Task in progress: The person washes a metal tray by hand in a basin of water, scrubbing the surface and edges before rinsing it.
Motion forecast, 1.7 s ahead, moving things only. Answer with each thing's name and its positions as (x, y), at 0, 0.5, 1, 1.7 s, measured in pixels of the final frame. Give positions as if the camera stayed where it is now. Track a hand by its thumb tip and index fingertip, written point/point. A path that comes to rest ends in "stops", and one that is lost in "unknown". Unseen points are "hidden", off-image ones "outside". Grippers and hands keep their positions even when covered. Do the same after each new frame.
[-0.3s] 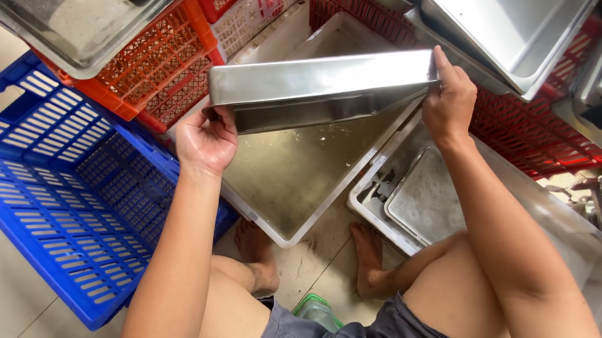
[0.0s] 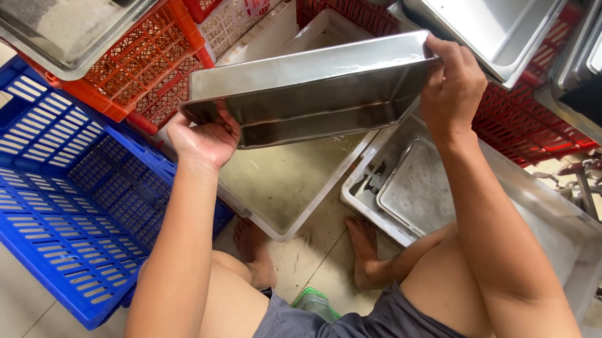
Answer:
deep stainless steel tray: (310, 92) (389, 132) (455, 146) (551, 223)
left hand: (191, 107)/(205, 96) (254, 103)/(267, 119) (326, 97)/(314, 114) (456, 132)/(419, 148)
right hand: (445, 62)/(431, 42) (548, 103)/(541, 77) outside outside

